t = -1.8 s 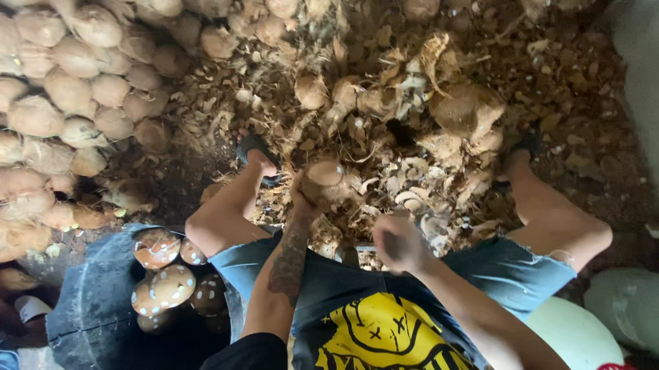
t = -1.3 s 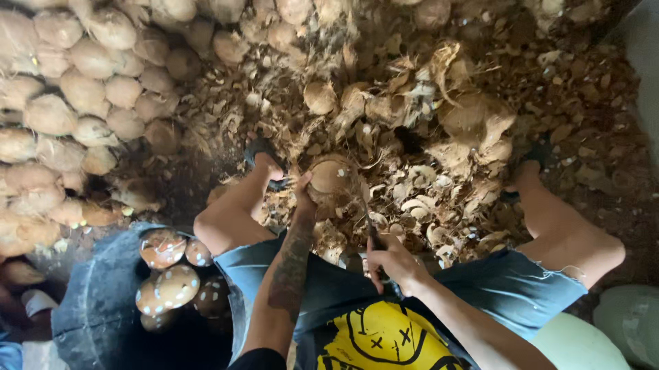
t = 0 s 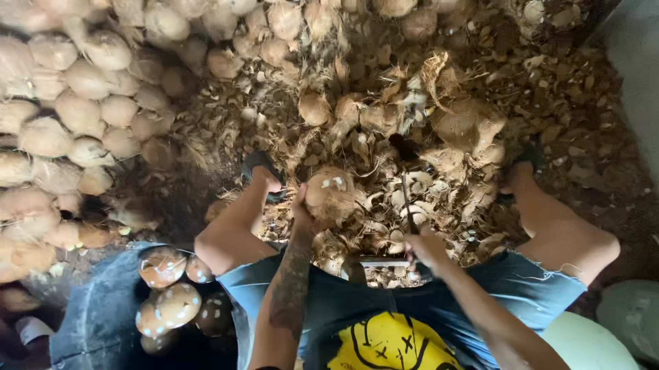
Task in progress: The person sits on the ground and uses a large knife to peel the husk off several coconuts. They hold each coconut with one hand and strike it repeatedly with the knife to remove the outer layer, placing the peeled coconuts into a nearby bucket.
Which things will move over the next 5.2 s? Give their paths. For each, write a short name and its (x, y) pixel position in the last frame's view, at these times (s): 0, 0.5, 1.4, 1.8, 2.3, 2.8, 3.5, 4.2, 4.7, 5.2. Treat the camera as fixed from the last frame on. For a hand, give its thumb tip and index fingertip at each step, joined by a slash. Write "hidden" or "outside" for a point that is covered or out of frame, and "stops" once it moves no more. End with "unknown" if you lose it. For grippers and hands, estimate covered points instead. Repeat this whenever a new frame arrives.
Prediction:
large curved knife: (408, 206) (362, 212) (369, 214) (387, 224) (364, 223) (492, 292) (360, 216) (376, 224) (369, 219) (446, 292)
left hand: (298, 175)/(323, 182) (313, 164)/(335, 185) (308, 173)/(330, 174) (312, 175)/(338, 181) (311, 182)/(323, 175) (313, 178)/(332, 182) (312, 179)/(332, 180) (313, 178)/(333, 184) (318, 182)/(334, 181) (323, 176)/(337, 183)
right hand: (401, 243)/(402, 253) (383, 259)/(383, 255) (386, 281)/(390, 284) (394, 259)/(400, 270) (370, 249)/(372, 243) (398, 243)/(400, 250) (376, 247)/(378, 239) (381, 261)/(387, 249) (391, 252)/(391, 254) (391, 258)/(393, 254)

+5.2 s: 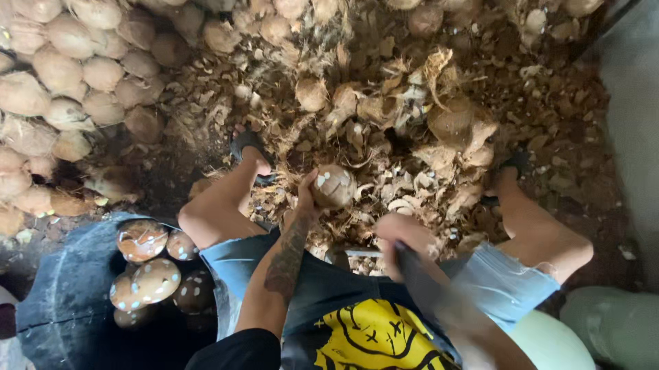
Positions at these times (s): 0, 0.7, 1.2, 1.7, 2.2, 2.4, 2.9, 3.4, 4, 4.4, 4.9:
large curved knife: (432, 288) (368, 215) (433, 256) (449, 271) (420, 202) (352, 207) (391, 256) (484, 211) (413, 186) (376, 201) (373, 222)
left hand: (319, 165)/(331, 173) (307, 165)/(325, 169) (314, 165)/(326, 172) (310, 166)/(327, 171) (306, 164)/(323, 171) (308, 167)/(327, 174) (309, 166)/(329, 174) (328, 172)/(338, 177) (314, 168)/(330, 174) (302, 164)/(324, 163) (316, 165)/(331, 169)
right hand: (382, 251)/(384, 247) (374, 254)/(372, 254) (365, 244)/(366, 247) (377, 244)/(381, 251) (374, 244)/(375, 244) (369, 253)/(374, 240) (379, 260)/(383, 262) (394, 244)/(401, 250) (385, 242)/(386, 241) (374, 249)/(375, 251) (372, 256)/(373, 252)

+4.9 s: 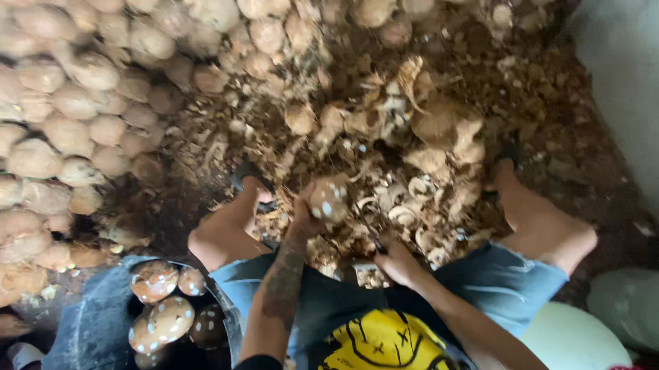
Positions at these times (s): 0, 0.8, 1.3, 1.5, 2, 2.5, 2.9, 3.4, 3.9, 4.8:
large curved knife: (371, 229) (385, 212) (362, 221) (356, 212) (509, 235) (364, 203) (382, 229) (442, 268) (358, 219) (366, 207)
left hand: (311, 182)/(326, 184) (298, 178)/(328, 181) (314, 177)/(328, 184) (307, 177)/(327, 175) (306, 184)/(326, 182) (305, 179)/(320, 176) (306, 184)/(325, 182) (306, 189)/(320, 189) (298, 182)/(320, 174) (296, 183)/(316, 179)
right hand: (373, 263)/(375, 259) (382, 247)/(383, 257) (370, 260)/(373, 265) (373, 262)/(379, 270) (376, 252)/(373, 248) (365, 269)/(373, 281) (380, 262)/(381, 262) (370, 256)/(373, 256) (365, 264)/(366, 261) (365, 268)/(374, 271)

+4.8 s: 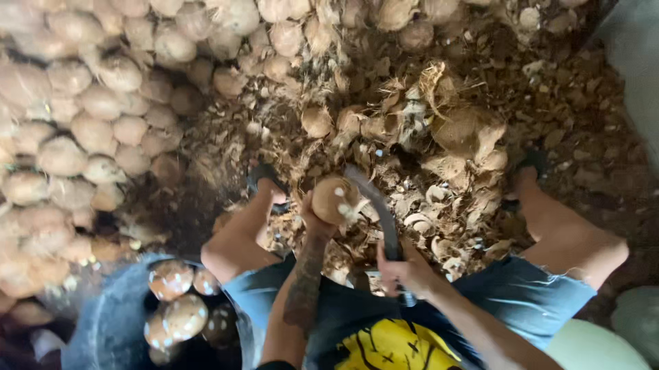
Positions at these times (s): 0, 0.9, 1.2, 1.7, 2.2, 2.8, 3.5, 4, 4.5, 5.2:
large curved knife: (382, 214) (398, 245) (378, 200) (402, 252) (437, 266) (445, 212) (392, 256) (399, 225) (383, 198) (399, 213)
left hand: (311, 186)/(330, 182) (312, 188)/(324, 181) (309, 187)/(332, 179) (310, 182)/(330, 178) (316, 188)/(339, 187) (317, 187)/(339, 188) (321, 191)/(337, 191) (305, 191)/(324, 189) (320, 191)/(344, 193) (327, 193)/(347, 195)
right hand: (379, 276)/(388, 280) (378, 262)/(380, 267) (379, 254)/(381, 258) (381, 260)/(384, 265) (393, 256)/(393, 260) (401, 245)/(407, 250) (383, 260)/(384, 255) (384, 259)/(389, 265) (388, 253)/(391, 256) (387, 255)/(383, 249)

